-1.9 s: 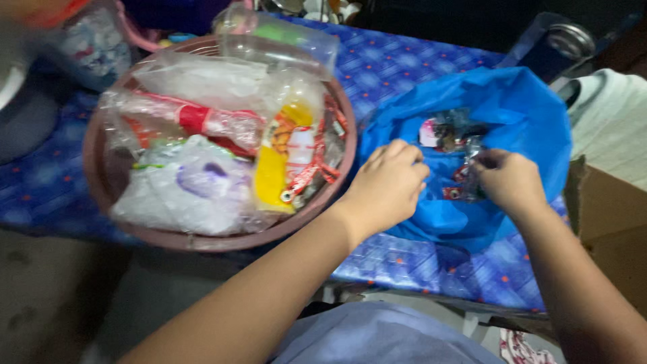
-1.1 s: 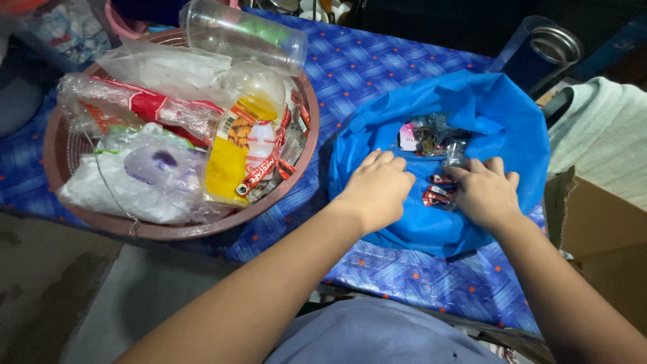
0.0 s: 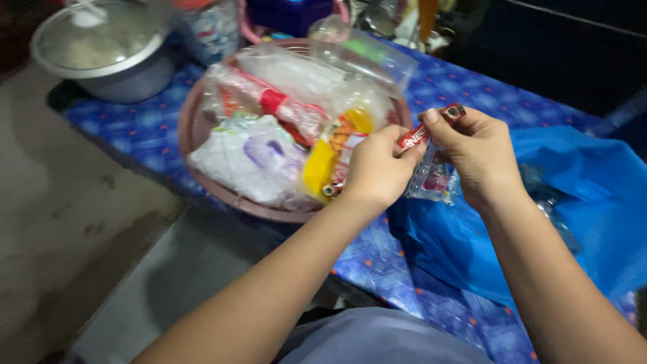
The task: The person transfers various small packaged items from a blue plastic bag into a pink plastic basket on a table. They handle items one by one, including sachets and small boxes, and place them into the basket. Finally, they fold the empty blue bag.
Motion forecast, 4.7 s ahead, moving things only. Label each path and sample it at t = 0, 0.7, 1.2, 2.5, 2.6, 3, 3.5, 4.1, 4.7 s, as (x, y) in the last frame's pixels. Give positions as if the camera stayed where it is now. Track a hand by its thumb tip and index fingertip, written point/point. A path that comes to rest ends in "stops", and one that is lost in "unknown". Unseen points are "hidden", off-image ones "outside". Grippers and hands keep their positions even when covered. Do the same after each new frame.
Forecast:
blue bag: (536, 217) (536, 217) (536, 217) (513, 176) (519, 180) (525, 179) (492, 169) (492, 169) (508, 159)
red Nescafe sachet: (429, 128) (378, 142) (347, 150) stops
crumpled tan scrap: hidden hidden hidden (470, 153) (470, 153) (563, 226) outside (588, 358) (588, 358)
left hand: (425, 145)/(415, 135) (371, 147)/(354, 144) (450, 186)/(449, 178) (446, 153)/(456, 88) (453, 157)/(449, 98) (456, 151)/(459, 115) (621, 267)/(638, 263) (605, 244)/(614, 236) (425, 137)/(454, 94)
right hand: (430, 114)/(426, 124) (437, 94)/(443, 115) (486, 176)/(491, 185) (507, 202)/(508, 195) (491, 177)/(502, 175) (459, 170)/(460, 155) outside (620, 233)/(618, 228) (531, 130)/(531, 130)

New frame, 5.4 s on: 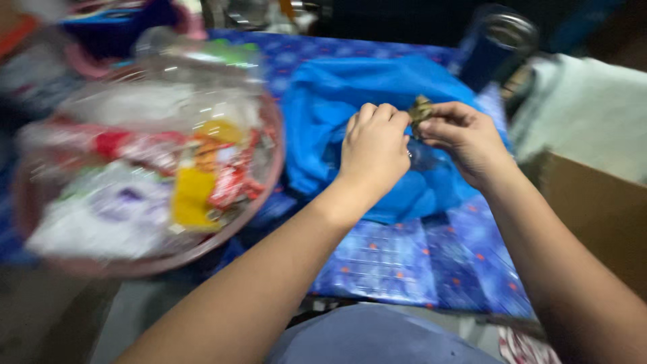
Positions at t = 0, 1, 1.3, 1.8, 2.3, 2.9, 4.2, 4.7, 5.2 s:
blue bag: (379, 136) (379, 136) (378, 134) (377, 95) (351, 101) (356, 142) (371, 170) (368, 163) (368, 163)
clear Rebisco wrapper with red label: hidden hidden hidden hidden hidden (383, 148) (383, 148) (380, 128) (290, 104)
left hand: (406, 140)/(407, 121) (453, 152)/(458, 143) (349, 127)/(355, 118) (318, 100)/(320, 40) (296, 94)/(295, 37) (317, 124)/(320, 77) (330, 199)/(339, 136) (383, 113)/(362, 96) (276, 91)/(280, 94)
right hand: (427, 127)/(424, 117) (479, 149)/(472, 145) (411, 122)/(420, 102) (406, 82)/(415, 95) (368, 120)/(377, 75) (413, 109)/(423, 98) (397, 171)/(423, 148) (394, 98)/(394, 103) (330, 104)/(325, 97)

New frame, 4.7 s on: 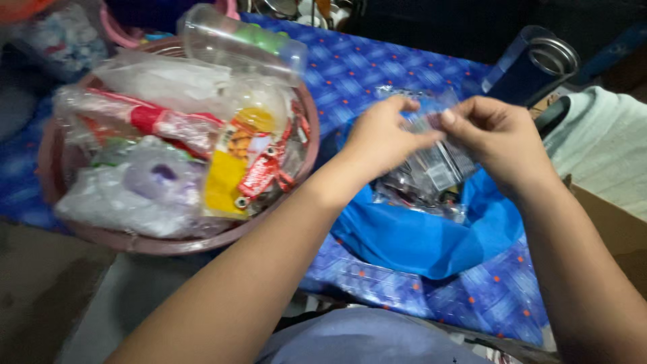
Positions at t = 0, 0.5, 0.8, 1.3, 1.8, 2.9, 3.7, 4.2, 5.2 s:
large round pink plastic basket: (179, 147) (179, 147) (179, 147) (179, 147) (179, 147) (179, 147) (285, 132) (290, 107) (290, 107)
clear Rebisco wrapper with red label: (433, 147) (342, 112) (333, 116) (337, 122) (329, 116) (410, 131) (411, 135) (484, 99) (423, 134)
left hand: (438, 130)/(412, 106) (328, 94)/(330, 96) (310, 100)/(310, 108) (296, 95)/(316, 104) (320, 112)/(308, 96) (270, 118)/(257, 90) (206, 86)/(182, 94) (284, 46)/(271, 11) (394, 129)/(394, 118)
right hand: (451, 115)/(448, 118) (383, 114)/(375, 104) (368, 119)/(375, 112) (380, 128)/(370, 120) (373, 114)/(379, 110) (424, 126)/(419, 126) (422, 130)/(419, 127) (498, 86)/(493, 92) (437, 125)/(458, 94)

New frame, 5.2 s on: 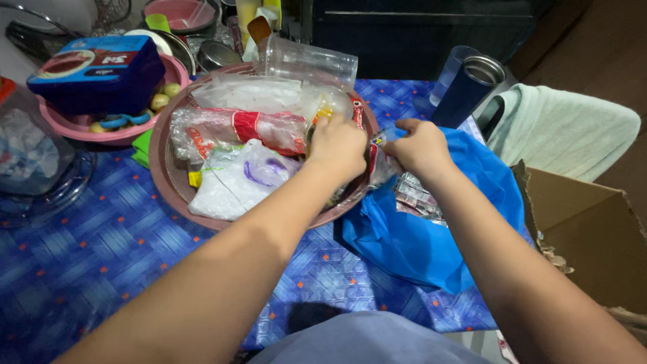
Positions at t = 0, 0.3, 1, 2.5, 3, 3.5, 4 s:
clear wrapper with printed label: (417, 194) (417, 194) (417, 194) (403, 173) (393, 154) (377, 143) (351, 171)
left hand: (355, 158)/(352, 148) (347, 146)/(350, 143) (368, 151)/(363, 149) (393, 136)/(378, 122) (372, 150)/(351, 120) (344, 134)/(323, 102) (302, 148)/(312, 135)
right hand: (389, 148)/(398, 120) (365, 137)/(366, 135) (485, 150)/(479, 151) (430, 144)/(411, 151) (423, 147)/(417, 146) (411, 161)/(402, 133) (387, 149)/(383, 146)

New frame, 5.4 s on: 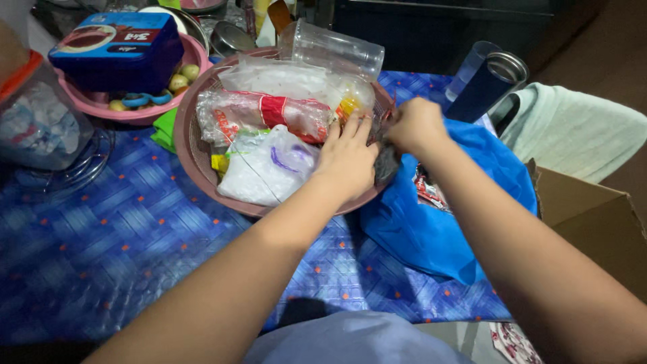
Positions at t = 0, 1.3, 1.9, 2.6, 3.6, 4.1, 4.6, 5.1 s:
large olive-brown leaf scrap: hidden (479, 126) (519, 208) hidden hidden hidden hidden hidden
left hand: (370, 164)/(376, 148) (408, 161)/(416, 154) (460, 201)/(467, 188) (413, 171)/(413, 163) (407, 180)/(409, 170) (414, 190)/(420, 182) (436, 223)/(430, 213) (434, 236)/(431, 226)
right hand: (390, 135)/(400, 129) (479, 143)/(484, 141) (538, 210)/(529, 203) (411, 167)/(416, 155) (425, 166)/(426, 153) (529, 176)/(527, 170) (481, 174)/(478, 167) (481, 184)/(480, 182)

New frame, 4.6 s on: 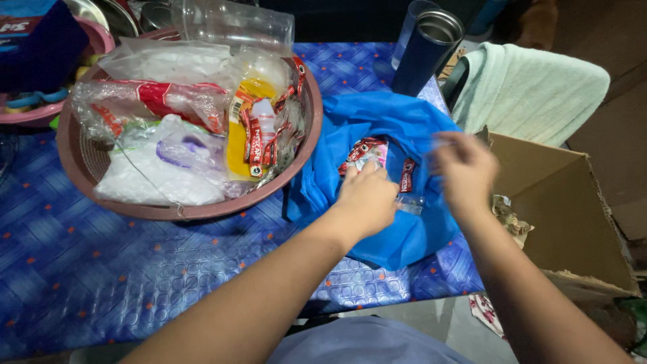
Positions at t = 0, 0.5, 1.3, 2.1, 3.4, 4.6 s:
small torn red sachet piece: hidden (444, 156) (359, 124) (338, 122) hidden hidden
clear wrapper with white label: (408, 203) (408, 203) hidden (443, 182) (429, 150) (406, 152)
left hand: (397, 207)/(392, 196) (397, 221)/(394, 210) (341, 147)/(343, 141) (409, 177)/(408, 135) (413, 103)/(411, 114) (373, 131)/(376, 124)
right hand: (442, 151)/(438, 144) (445, 161)/(445, 158) (372, 113)/(373, 107) (471, 168)/(470, 162) (453, 131)/(435, 132) (433, 144)/(430, 133)

